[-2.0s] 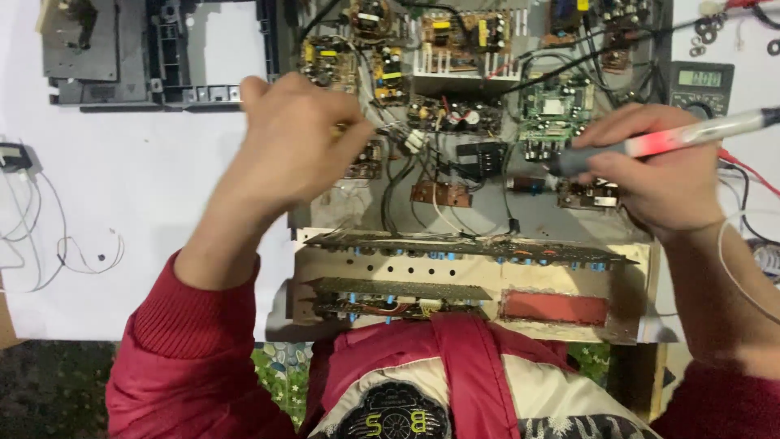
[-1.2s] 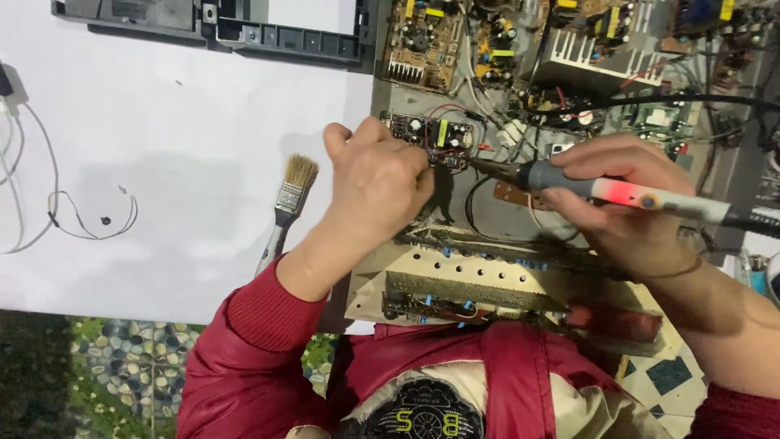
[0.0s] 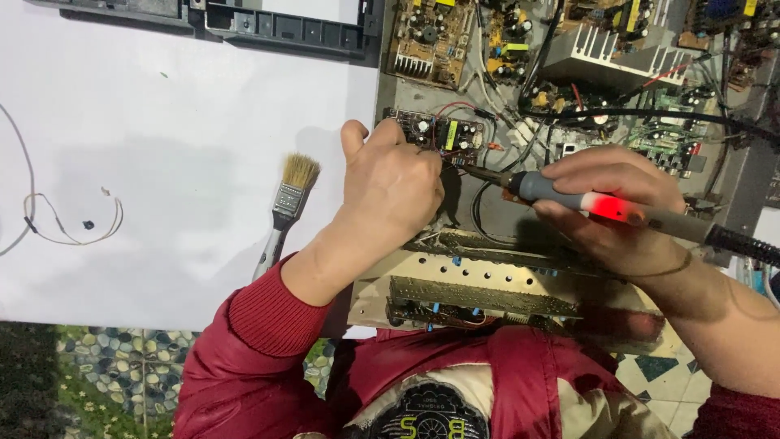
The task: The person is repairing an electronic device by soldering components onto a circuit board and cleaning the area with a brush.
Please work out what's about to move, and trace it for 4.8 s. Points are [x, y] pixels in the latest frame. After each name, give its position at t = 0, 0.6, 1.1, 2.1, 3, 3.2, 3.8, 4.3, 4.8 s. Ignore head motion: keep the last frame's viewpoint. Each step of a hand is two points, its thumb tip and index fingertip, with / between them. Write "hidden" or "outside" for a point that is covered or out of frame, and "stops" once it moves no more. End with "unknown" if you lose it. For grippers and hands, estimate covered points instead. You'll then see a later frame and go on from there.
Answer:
grey and white soldering iron: [594, 204] [589, 204] [591, 199] [599, 176] [595, 200] stops
right hand: [536, 208]/[558, 189] [533, 210]/[552, 190] [534, 205]/[555, 182] [539, 187]/[559, 167] [536, 195]/[561, 183] stops

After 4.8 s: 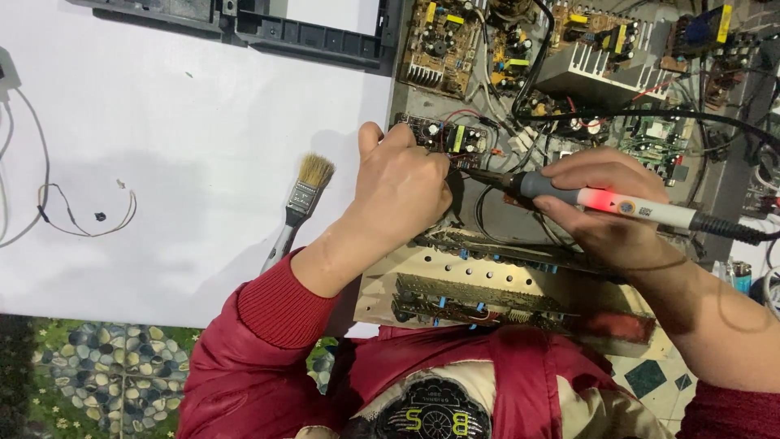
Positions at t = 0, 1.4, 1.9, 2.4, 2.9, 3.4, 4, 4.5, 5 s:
grey and white soldering iron: [589, 198] [571, 189] [557, 189] [556, 191] [554, 190] [554, 189] [557, 192] [556, 191] [593, 184]
left hand: [426, 179]/[419, 194] [410, 173]/[408, 193] [405, 179]/[407, 197] [406, 182]/[409, 201] [415, 173]/[414, 187] [409, 182]/[413, 202] [402, 179]/[410, 199] [404, 176]/[410, 189] [427, 151]/[413, 177]
right hand: [536, 196]/[556, 184] [515, 195]/[533, 172] [506, 193]/[521, 174] [505, 195]/[519, 177] [503, 194]/[518, 175] [504, 193]/[518, 175] [507, 193]/[522, 177] [506, 192]/[521, 177] [529, 177]/[547, 167]

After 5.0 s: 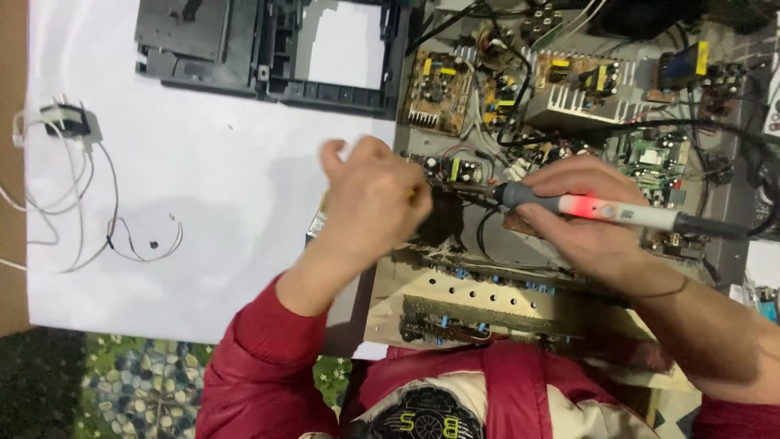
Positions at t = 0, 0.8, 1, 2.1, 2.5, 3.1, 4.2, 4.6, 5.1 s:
grey and white soldering iron: [573, 205] [596, 117] [584, 109] [554, 116] [553, 115] [552, 116] [552, 115] [552, 116] [597, 96]
yellow solder wire spool: [413, 193] hidden hidden hidden hidden hidden hidden hidden [335, 45]
left hand: [423, 180]/[411, 203] [401, 96]/[410, 97] [402, 103]/[412, 112] [417, 103]/[423, 112] [419, 101]/[422, 113] [420, 99]/[425, 113] [421, 98]/[424, 112] [421, 99]/[427, 109] [320, 28]/[328, 48]
right hand: [515, 200]/[530, 191] [544, 107]/[561, 109] [534, 102]/[554, 101] [508, 114]/[526, 105] [506, 114]/[524, 104] [507, 113]/[525, 104] [504, 112]/[523, 102] [503, 112]/[523, 102] [547, 92]/[558, 87]

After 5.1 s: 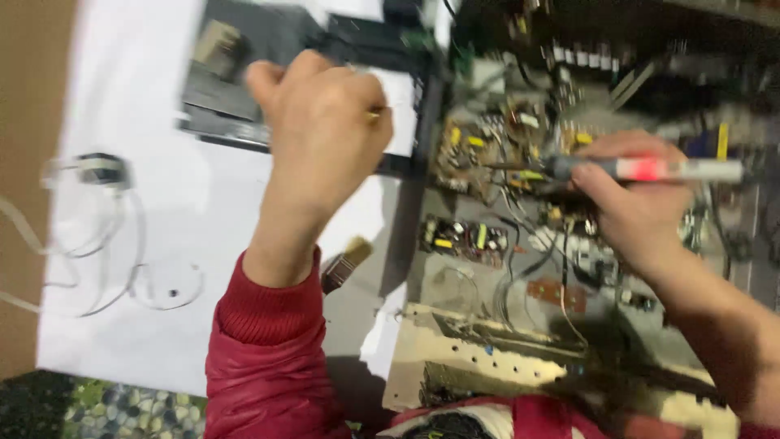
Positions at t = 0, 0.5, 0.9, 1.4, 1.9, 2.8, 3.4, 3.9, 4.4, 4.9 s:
grey and white soldering iron: [629, 168] [621, 168] [362, 56] [290, 17] [292, 19] [305, 22] [292, 70] [291, 95] [279, 94] [275, 103]
yellow solder wire spool: [374, 115] [63, 437] outside outside outside outside [34, 336] [95, 305] [105, 299] [95, 301]
left hand: [361, 99]/[367, 117] [258, 136]/[265, 124] [231, 182]/[238, 171] [205, 172]/[218, 160] [219, 169]/[229, 156] [216, 172]/[228, 160] [226, 171]/[236, 157] [254, 169]/[247, 158] stops
right hand: [577, 160]/[588, 157] [562, 169]/[569, 147] [330, 58]/[333, 49] [290, 9]/[296, 2] [302, 20]/[306, 21] [343, 21]/[365, 19] [335, 84]/[351, 85] [330, 116]/[347, 108] [319, 112]/[333, 104] [319, 127]/[333, 126]

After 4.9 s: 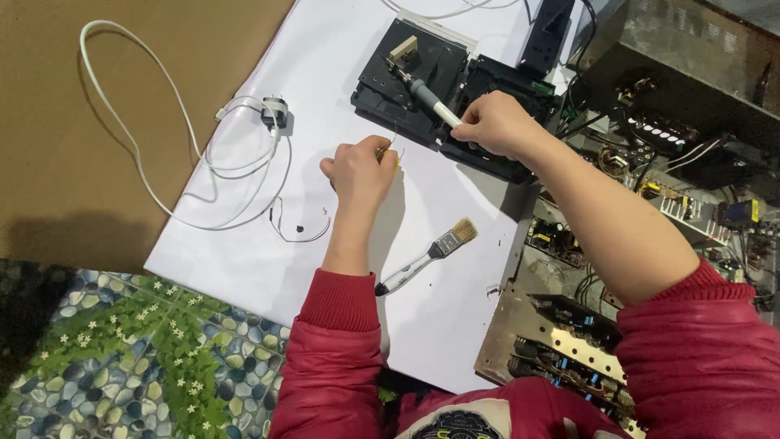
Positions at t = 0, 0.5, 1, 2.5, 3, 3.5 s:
yellow solder wire spool: [390, 161] [392, 161] [392, 160] hidden [549, 258] hidden
right hand: [458, 134]/[466, 138] [459, 130]/[468, 133] [457, 134]/[467, 133] [495, 183]/[488, 161] outside/[610, 409] outside

